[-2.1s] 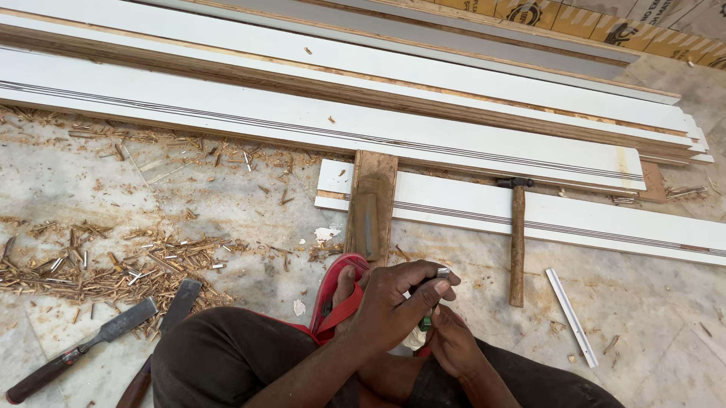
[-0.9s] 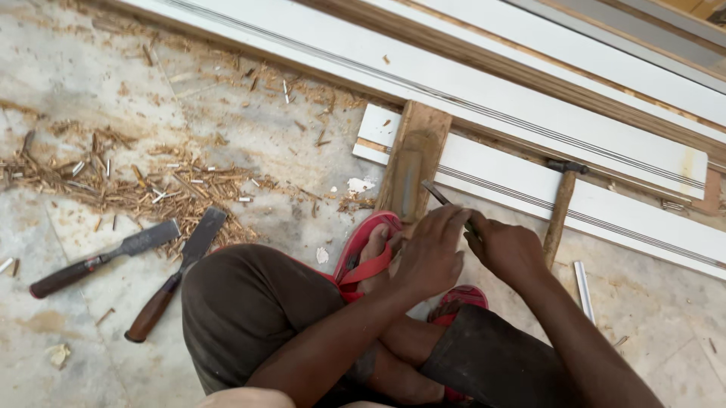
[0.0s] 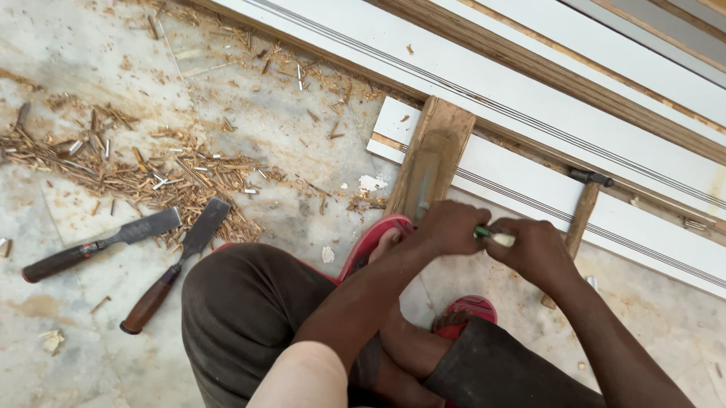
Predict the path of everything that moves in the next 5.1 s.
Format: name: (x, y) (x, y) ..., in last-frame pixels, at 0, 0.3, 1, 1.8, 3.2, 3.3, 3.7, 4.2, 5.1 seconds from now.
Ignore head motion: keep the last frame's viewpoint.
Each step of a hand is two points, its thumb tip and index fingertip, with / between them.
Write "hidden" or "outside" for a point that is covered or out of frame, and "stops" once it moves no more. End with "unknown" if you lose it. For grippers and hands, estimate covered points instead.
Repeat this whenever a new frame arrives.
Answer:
narrow chisel with green handle and white-wrapped end: (475, 230) (473, 225) (468, 240) (469, 221) (465, 230) (467, 222) (467, 217) (463, 235) (473, 231)
left hand: (484, 244)/(478, 227) (478, 230)/(471, 218) (470, 240)/(468, 228) (473, 226)/(467, 214) (462, 241)/(461, 229) (463, 234)/(463, 220) (465, 224)/(465, 214) (460, 242)/(460, 228) (474, 241)/(469, 228)
right hand: (488, 246)/(489, 233) (484, 239)/(487, 227) (482, 249)/(485, 235) (480, 237)/(483, 223) (475, 241)/(479, 232) (478, 238)/(481, 229) (477, 231)/(482, 222) (476, 251)/(479, 239) (486, 246)/(489, 237)

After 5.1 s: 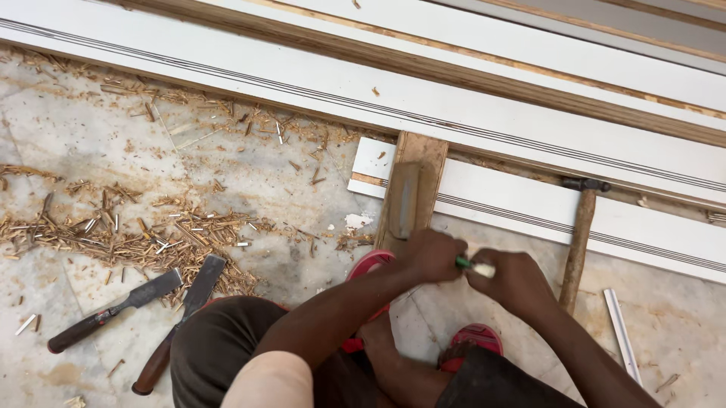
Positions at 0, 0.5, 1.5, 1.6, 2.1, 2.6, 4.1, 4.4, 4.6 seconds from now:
narrow chisel with green handle and white-wrapped end: (458, 261) (486, 300) (466, 332) (466, 332) (465, 332) (468, 337) (469, 253) (465, 250) (463, 249)
left hand: (462, 270)/(456, 257) (450, 274)/(453, 252) (456, 297)/(480, 299) (455, 295)/(479, 301) (455, 295)/(475, 304) (443, 278)/(479, 297) (402, 224)/(390, 194) (402, 247)/(406, 230) (413, 260)/(415, 236)
right hand: (470, 275)/(473, 265) (512, 317)/(488, 327) (473, 342)/(443, 326) (470, 344)/(444, 328) (465, 341)/(448, 328) (477, 342)/(438, 333) (448, 248)/(435, 232) (442, 247)/(433, 233) (440, 246)/(437, 238)

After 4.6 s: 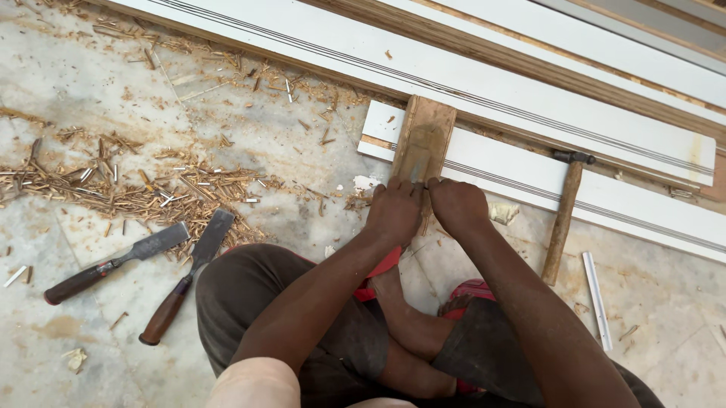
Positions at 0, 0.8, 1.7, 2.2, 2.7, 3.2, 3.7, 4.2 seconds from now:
narrow chisel with green handle and white-wrapped end: (463, 201) (466, 204) (465, 201) (466, 206) (472, 190) (461, 225) (472, 197) (466, 214)
left hand: (415, 211)/(417, 188) (414, 213)/(421, 187) (418, 213)/(425, 171) (410, 236)/(415, 190) (412, 223)/(420, 173) (421, 233)/(422, 185) (421, 221)/(426, 174) (423, 222)/(429, 178)
right hand: (440, 198)/(437, 191) (434, 196)/(437, 193) (431, 207)/(435, 203) (431, 199)/(434, 192) (432, 187)/(441, 183) (423, 208)/(431, 203) (437, 188)/(441, 188) (425, 204)/(434, 200)

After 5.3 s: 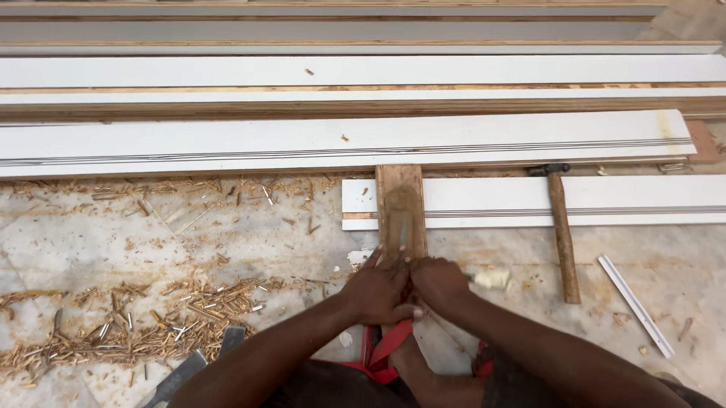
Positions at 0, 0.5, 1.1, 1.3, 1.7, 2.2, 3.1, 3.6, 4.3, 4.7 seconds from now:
narrow chisel with green handle and white-wrapped end: (454, 275) (450, 248) (448, 262) (452, 274) (455, 276) (457, 241) (452, 265) (456, 251) (457, 246) (459, 236)
left hand: (413, 305)/(404, 254) (416, 284)/(399, 232) (412, 298)/(404, 247) (416, 297)/(402, 242) (413, 316)/(403, 259) (411, 293)/(405, 238) (383, 223)/(387, 205) (380, 222)/(389, 209) (387, 220)/(393, 210) (390, 224)/(395, 214)
right hand: (414, 272)/(421, 266) (414, 251)/(421, 251) (416, 258)/(420, 254) (415, 264)/(420, 259) (418, 273)/(416, 260) (422, 251)/(426, 248) (420, 267)/(419, 258) (423, 253)/(424, 247) (423, 259)/(423, 249) (429, 249)/(430, 244)

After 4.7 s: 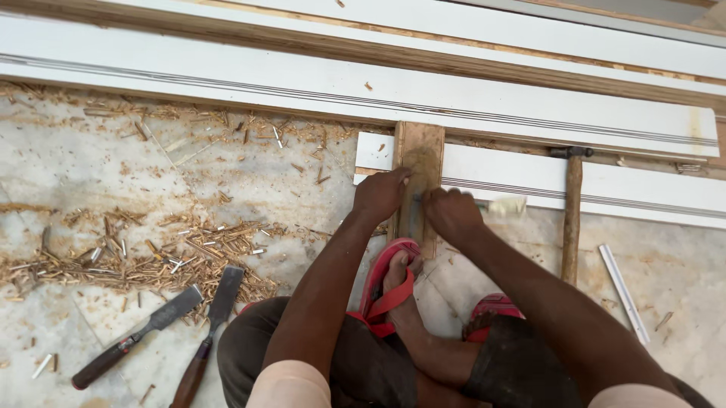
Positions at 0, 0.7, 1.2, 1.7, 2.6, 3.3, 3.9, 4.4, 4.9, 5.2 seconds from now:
narrow chisel with green handle and white-wrapped end: (470, 204) (471, 216) (471, 233) (469, 233) (472, 212) (469, 210) (468, 227) (465, 213) (464, 236) (469, 211)
left hand: (402, 181)/(408, 173) (405, 182)/(410, 171) (410, 212)/(405, 165) (412, 219)/(406, 168) (408, 194)/(410, 155) (420, 184)/(427, 136) (422, 188)/(434, 141) (418, 185)/(432, 139) (422, 184)/(437, 144) (423, 172)/(439, 131)
right hand: (436, 213)/(438, 208) (437, 224)/(439, 219) (437, 236)/(438, 230) (434, 235)/(434, 228) (436, 216)/(433, 210) (432, 211)/(431, 203) (431, 228)/(429, 220) (429, 226)/(429, 221) (425, 241)/(424, 231) (431, 213)/(431, 206)

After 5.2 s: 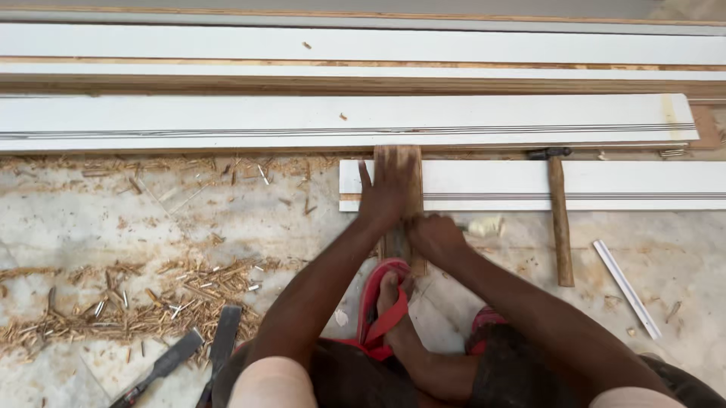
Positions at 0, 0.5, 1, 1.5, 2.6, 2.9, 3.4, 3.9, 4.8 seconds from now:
narrow chisel with green handle and white-wrapped end: (451, 227) (460, 257) (459, 221) (460, 238) (456, 240) (455, 228) (460, 256) (459, 230) (453, 240)
left hand: (402, 195)/(411, 155) (410, 219)/(429, 178) (409, 212)/(418, 158) (408, 199)/(421, 160) (401, 203)/(416, 156) (403, 195)/(421, 152) (406, 217)/(427, 175) (403, 207)/(415, 166) (401, 199)/(411, 159)
right hand: (416, 234)/(416, 227) (422, 263)/(421, 254) (427, 235)/(427, 231) (425, 247)/(425, 242) (420, 249)/(421, 242) (422, 234)/(424, 232) (424, 255)/(424, 248) (423, 242)/(424, 238) (419, 250)/(413, 240)

